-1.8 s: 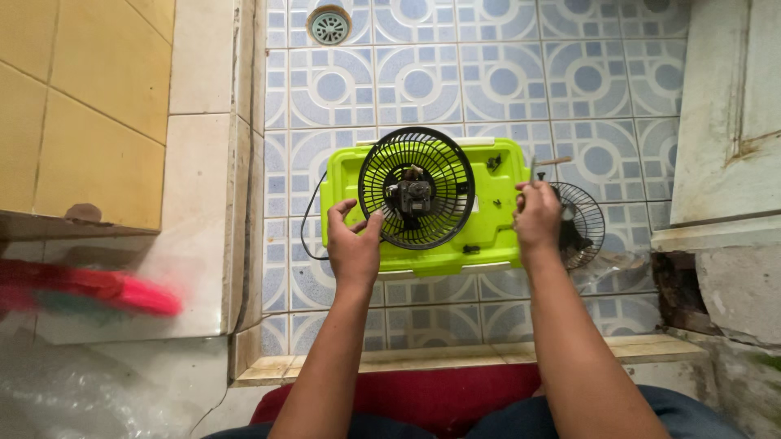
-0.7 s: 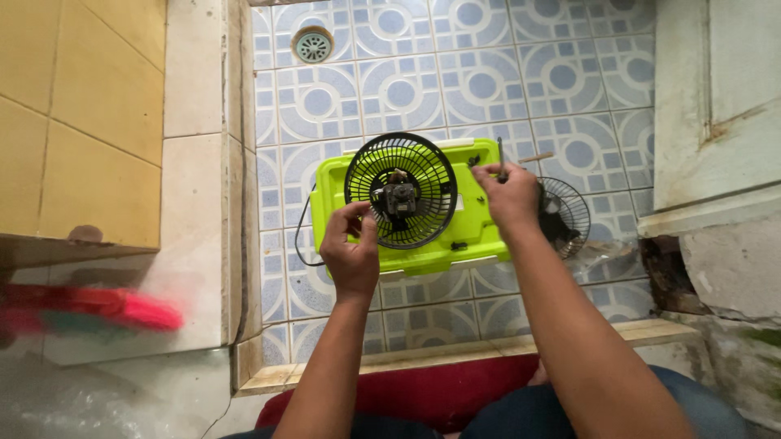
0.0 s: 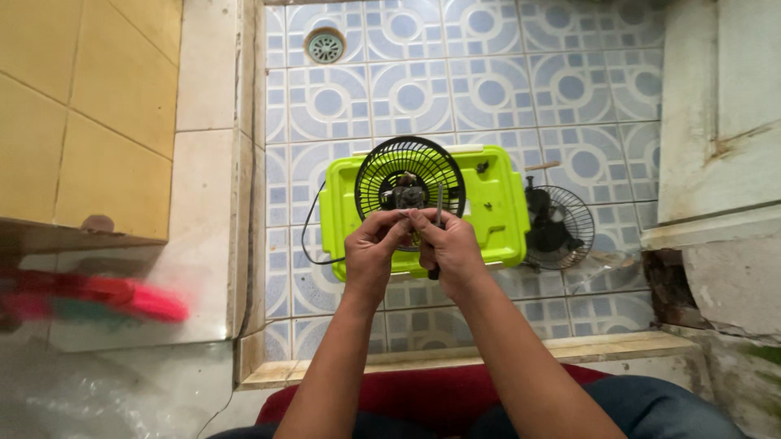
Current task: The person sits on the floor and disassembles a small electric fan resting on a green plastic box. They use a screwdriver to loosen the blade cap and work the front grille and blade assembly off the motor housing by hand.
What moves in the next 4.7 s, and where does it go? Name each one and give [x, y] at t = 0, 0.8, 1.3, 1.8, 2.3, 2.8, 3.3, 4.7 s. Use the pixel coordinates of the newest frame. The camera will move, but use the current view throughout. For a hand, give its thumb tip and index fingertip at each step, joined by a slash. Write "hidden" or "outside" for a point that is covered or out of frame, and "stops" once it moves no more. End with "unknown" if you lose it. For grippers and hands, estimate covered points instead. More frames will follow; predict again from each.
black-handled screwdriver: [438, 217] [424, 234] [402, 225] [404, 226] [408, 225] [409, 224] [439, 218] [434, 222]
left hand: [405, 223]/[407, 213] [379, 211]/[384, 206] [375, 210]/[375, 202] [379, 212]/[378, 204] [384, 213]/[383, 206] [381, 213]/[376, 200] [381, 227]/[360, 202] [382, 224]/[364, 180]
right hand: [418, 213]/[413, 220] [425, 215]/[402, 226] [407, 228]/[396, 233] [412, 232]/[405, 218] [414, 237]/[399, 207] [412, 233]/[401, 209] [428, 220]/[421, 197] [430, 223]/[422, 204]

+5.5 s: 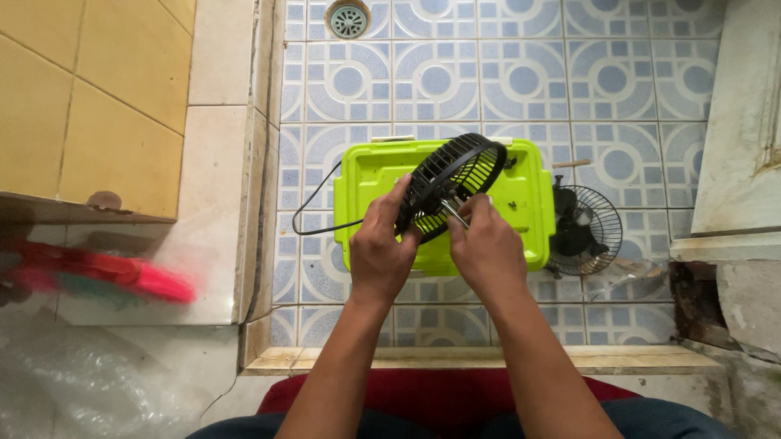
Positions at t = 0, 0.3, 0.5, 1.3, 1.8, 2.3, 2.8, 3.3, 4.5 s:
black fan rear grille with motor: [447, 184] [442, 185] [441, 184] [425, 182] stops
black-handled screwdriver: [461, 221] [467, 222] [465, 221] [457, 213] [460, 208] stops
left hand: [414, 222]/[405, 175] [407, 221]/[398, 170] [405, 222]/[394, 171] [393, 215]/[372, 167] stops
right hand: [452, 218]/[466, 210] [460, 228]/[460, 210] [454, 223]/[456, 209] [460, 223]/[461, 204] [462, 216]/[463, 198] [462, 213]/[477, 191] stops

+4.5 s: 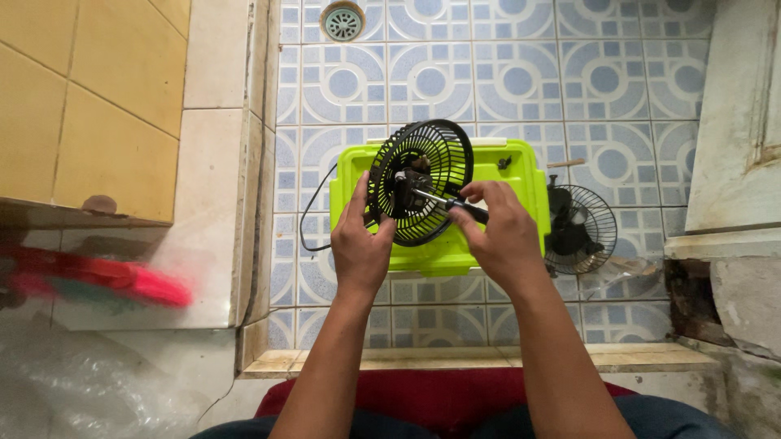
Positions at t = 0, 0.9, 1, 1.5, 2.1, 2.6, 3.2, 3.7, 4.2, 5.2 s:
black fan rear grille with motor: [419, 183] [424, 183] [425, 184] [423, 184] [423, 184] [423, 184] [425, 185] [436, 192] [432, 190] [419, 183]
black-handled screwdriver: [455, 206] [457, 211] [459, 212] [457, 211] [455, 212] [457, 215] [457, 214] [451, 217] [438, 223] [450, 214]
left hand: [390, 217]/[365, 168] [393, 217]/[372, 167] [393, 217]/[374, 166] [392, 218]/[370, 170] [392, 220]/[368, 170] [392, 220]/[369, 170] [392, 220]/[371, 170] [397, 225]/[381, 172] [396, 223]/[374, 174] [383, 217]/[364, 171]
right hand: [452, 209]/[467, 191] [473, 209]/[473, 202] [476, 209]/[475, 203] [453, 217]/[466, 192] [467, 208]/[468, 198] [469, 213]/[471, 200] [468, 209]/[470, 198] [453, 229]/[458, 200] [449, 235]/[435, 214] [458, 226]/[447, 207]

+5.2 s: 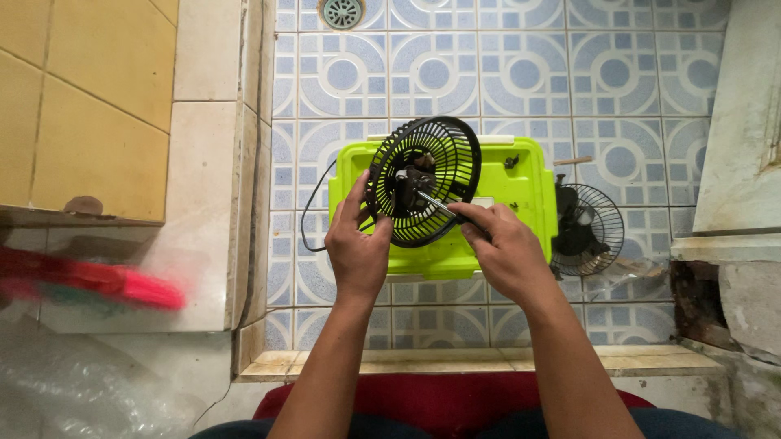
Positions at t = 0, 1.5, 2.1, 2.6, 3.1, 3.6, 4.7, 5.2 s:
right hand: [462, 227]/[451, 207] [460, 227]/[459, 204] [459, 226]/[462, 206] [471, 217]/[476, 202] [479, 217]/[479, 203] [471, 216]/[472, 202] [459, 230]/[470, 208] [469, 227]/[478, 206]

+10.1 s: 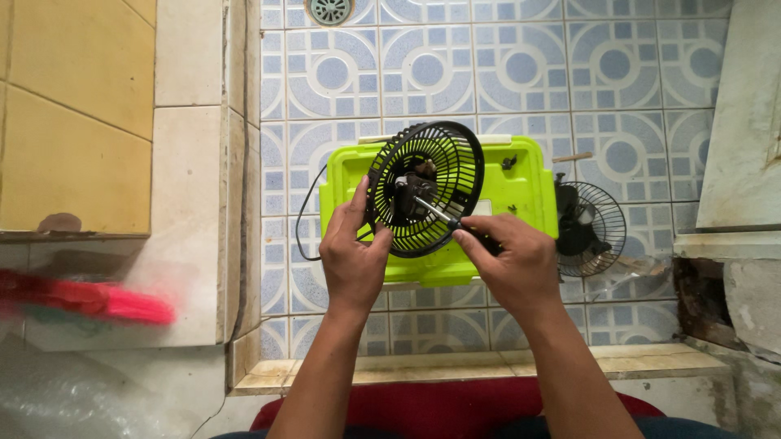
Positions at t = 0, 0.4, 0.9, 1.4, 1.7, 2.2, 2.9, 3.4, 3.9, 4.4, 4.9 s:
black fan rear grille with motor: [423, 189] [422, 189] [422, 189] [422, 189] [422, 188] [424, 189] [420, 189] [438, 198] [426, 195] [428, 195] [420, 186]
black-handled screwdriver: [456, 226] [459, 220] [460, 219] [458, 219] [456, 220] [457, 220] [456, 221] [455, 217] [470, 227] [464, 207] [452, 224]
right hand: [459, 235]/[465, 220] [466, 233]/[471, 215] [469, 231]/[478, 215] [467, 230]/[474, 211] [466, 223]/[477, 207] [468, 222]/[474, 212] [464, 240]/[474, 210] [467, 222]/[470, 209] [470, 238]/[468, 219] [468, 225]/[459, 198] [456, 235]/[451, 213]

